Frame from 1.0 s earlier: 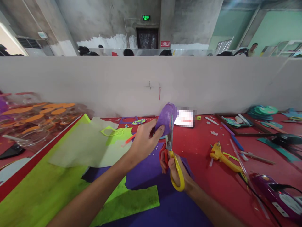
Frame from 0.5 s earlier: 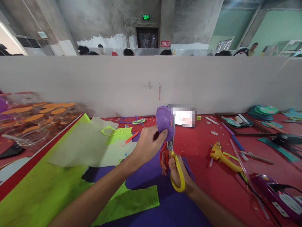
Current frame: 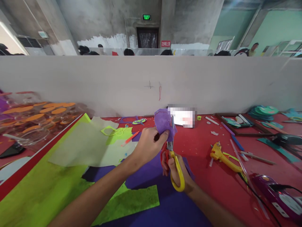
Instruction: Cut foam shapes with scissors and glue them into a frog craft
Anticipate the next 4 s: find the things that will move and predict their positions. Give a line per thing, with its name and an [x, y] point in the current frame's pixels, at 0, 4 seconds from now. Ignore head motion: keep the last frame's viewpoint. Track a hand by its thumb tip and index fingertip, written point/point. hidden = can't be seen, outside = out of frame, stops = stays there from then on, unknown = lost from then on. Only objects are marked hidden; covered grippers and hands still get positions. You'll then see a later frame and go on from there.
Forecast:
purple foam oval piece: [164, 123] [166, 129]
left hand: [167, 131]/[158, 141] [165, 128]/[163, 134]

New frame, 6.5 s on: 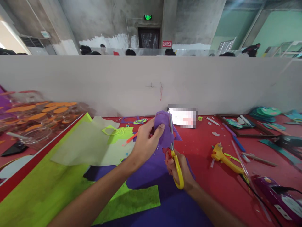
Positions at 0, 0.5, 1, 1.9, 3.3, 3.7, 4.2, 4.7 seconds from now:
scissors with red and yellow handles: [172, 148] [172, 147] [171, 146] [170, 147] [168, 148] stops
purple foam oval piece: [164, 127] [162, 127] [160, 125] [157, 122] [150, 122] [150, 122] [152, 123] [155, 127]
left hand: [163, 124]/[160, 132] [162, 124]/[158, 132] [160, 122]/[158, 130] [157, 120]/[150, 129] [152, 119]/[146, 126] [152, 120]/[145, 127] [153, 121]/[147, 128] [156, 127]/[150, 132]
right hand: [167, 159]/[166, 161] [168, 159]/[168, 163] [169, 159]/[168, 163] [168, 160]/[168, 165] [163, 161]/[168, 166] [167, 164]/[164, 168] [166, 164]/[161, 166] unknown

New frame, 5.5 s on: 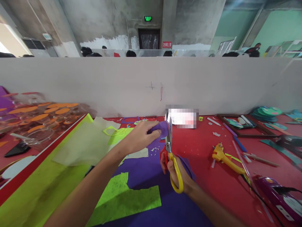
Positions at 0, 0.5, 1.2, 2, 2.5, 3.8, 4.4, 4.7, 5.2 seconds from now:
scissors with red and yellow handles: [169, 148] [170, 147] [170, 145] [169, 146] [167, 147] [172, 145] [172, 146] [162, 158] [148, 176]
purple foam oval piece: [159, 130] [158, 128] [154, 124] [150, 119] [147, 115] [145, 129] hidden hidden hidden
left hand: [159, 131]/[152, 136] [160, 129]/[152, 135] [155, 125]/[154, 122] [151, 121]/[149, 111] [147, 116]/[145, 102] [151, 124]/[150, 122] [162, 148]/[155, 145] [160, 147]/[156, 148] [165, 148]/[163, 151]
right hand: [168, 161]/[163, 163] [169, 162]/[167, 165] [170, 159]/[168, 166] [169, 160]/[166, 165] [166, 162]/[166, 167] [169, 159]/[170, 166] [169, 159]/[170, 165] [156, 172]/[167, 170] [148, 191]/[162, 182]

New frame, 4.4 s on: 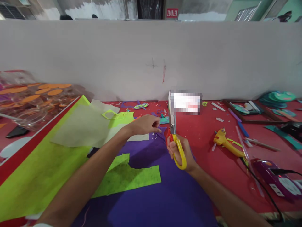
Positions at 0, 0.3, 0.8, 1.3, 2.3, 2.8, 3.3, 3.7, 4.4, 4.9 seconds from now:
scissors with red and yellow handles: [173, 129] [162, 141] [147, 157] [151, 159] [150, 162] [177, 132] [190, 135] [193, 136] stops
curved purple foam offcut strip: [189, 150] [189, 150] [189, 150] [187, 145] [133, 96] [127, 106] stops
left hand: [161, 131]/[154, 128] [159, 131]/[156, 132] [165, 132]/[163, 134] [178, 141]/[180, 139] [132, 102]/[130, 103] [150, 125]/[149, 123] [155, 130]/[155, 128] [154, 130]/[155, 131] [154, 136]/[159, 136] [152, 138]/[152, 142]
right hand: [169, 142]/[169, 148] [155, 154]/[167, 152] [148, 171]/[161, 163] [151, 168]/[162, 161] [151, 169]/[164, 161] [179, 138]/[187, 135] [193, 142]/[203, 142] [200, 147]/[206, 149] [168, 129]/[170, 134] [169, 129]/[172, 136]

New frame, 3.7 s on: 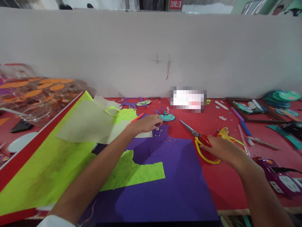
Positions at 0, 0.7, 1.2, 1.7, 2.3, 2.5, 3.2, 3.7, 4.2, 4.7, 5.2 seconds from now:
left hand: [157, 127]/[158, 128] [157, 133]/[162, 133] [155, 135]/[155, 138] [148, 117]/[152, 116] [147, 115]/[152, 115] [144, 114]/[149, 113] [138, 104]/[142, 102] [149, 117]/[150, 117] [155, 116]/[157, 117] [155, 114]/[156, 114] [149, 108]/[148, 104]
right hand: [202, 144]/[208, 147] [171, 126]/[173, 132] [172, 126]/[175, 133] [169, 129]/[171, 135] stops

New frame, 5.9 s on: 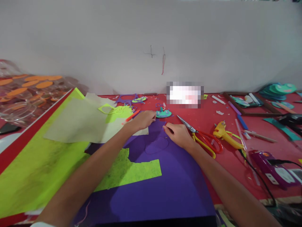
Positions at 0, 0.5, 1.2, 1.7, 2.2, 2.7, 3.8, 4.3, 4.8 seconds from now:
purple foam oval piece: [157, 144] [157, 144] [157, 144] [157, 144] [157, 144] [157, 144] [156, 145] [142, 155] [143, 148]
large lime green felt sheet: [52, 156] [52, 156] [52, 156] [52, 156] [52, 156] [52, 156] [52, 156] [52, 156] [50, 162]
left hand: [154, 120]/[154, 120] [153, 119]/[154, 118] [152, 118]/[155, 118] [137, 109]/[142, 107] [138, 119]/[140, 120] [140, 108]/[145, 103] [141, 125]/[142, 124] [133, 144]/[132, 140] [123, 149]/[116, 154]
right hand: [164, 127]/[167, 133] [164, 127]/[167, 133] [164, 127]/[168, 133] [165, 128]/[168, 134] [164, 128]/[168, 134] [164, 128]/[168, 134] [158, 145]/[155, 144] [145, 177]/[149, 171] [153, 161]/[152, 160]

